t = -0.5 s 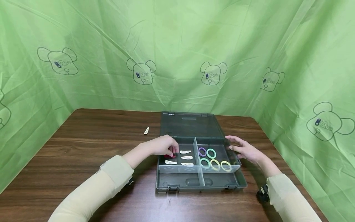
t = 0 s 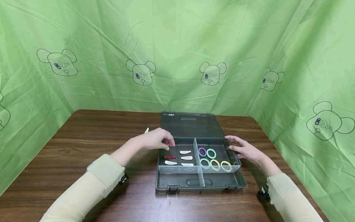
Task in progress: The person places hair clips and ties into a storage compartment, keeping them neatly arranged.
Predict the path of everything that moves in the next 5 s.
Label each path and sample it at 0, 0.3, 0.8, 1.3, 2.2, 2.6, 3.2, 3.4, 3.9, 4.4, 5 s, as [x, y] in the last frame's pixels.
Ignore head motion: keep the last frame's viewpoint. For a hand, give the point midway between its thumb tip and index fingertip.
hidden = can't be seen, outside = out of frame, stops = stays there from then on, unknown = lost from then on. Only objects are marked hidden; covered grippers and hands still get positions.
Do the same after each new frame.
white hair clip: [147, 131] [147, 131] [147, 131] [147, 131] [147, 132] [148, 132] [149, 133] [150, 132] [151, 128] [157, 127] [167, 134]
left hand: [170, 149] [165, 141] [155, 130] [149, 126] [147, 131] [148, 131] [149, 131] [149, 131] [151, 128] [157, 127] [167, 134]

